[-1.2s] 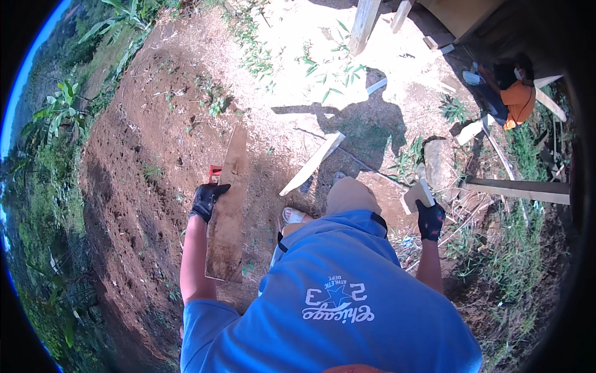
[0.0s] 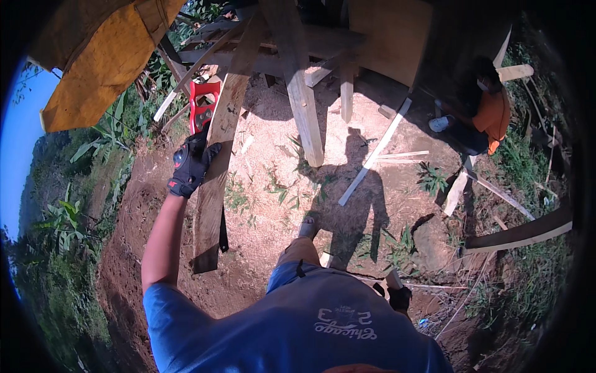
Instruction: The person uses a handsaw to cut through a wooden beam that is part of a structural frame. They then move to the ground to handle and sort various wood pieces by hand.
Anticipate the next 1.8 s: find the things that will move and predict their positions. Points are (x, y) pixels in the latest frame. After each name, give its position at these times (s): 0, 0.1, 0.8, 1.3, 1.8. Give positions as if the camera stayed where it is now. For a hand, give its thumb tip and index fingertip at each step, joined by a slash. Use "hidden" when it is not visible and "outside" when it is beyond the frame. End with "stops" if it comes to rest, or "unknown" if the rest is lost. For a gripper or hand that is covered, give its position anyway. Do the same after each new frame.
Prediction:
long wooden plank: (222, 140) (227, 121) (242, 96) stops
red-handled handsaw: (202, 121) (211, 102) (245, 71) (251, 107) (236, 124)
short pale wood block: (394, 280) (392, 282) (374, 274) stops
left hand: (217, 147)/(209, 123) (224, 127)/(219, 103) (249, 89)/(248, 82) (249, 82)/(246, 80) (223, 98)/(228, 94)
right hand: (387, 289)/(396, 288) (387, 292)/(396, 292) (365, 277)/(371, 286) (365, 270)/(371, 280) (366, 271)/(375, 280)

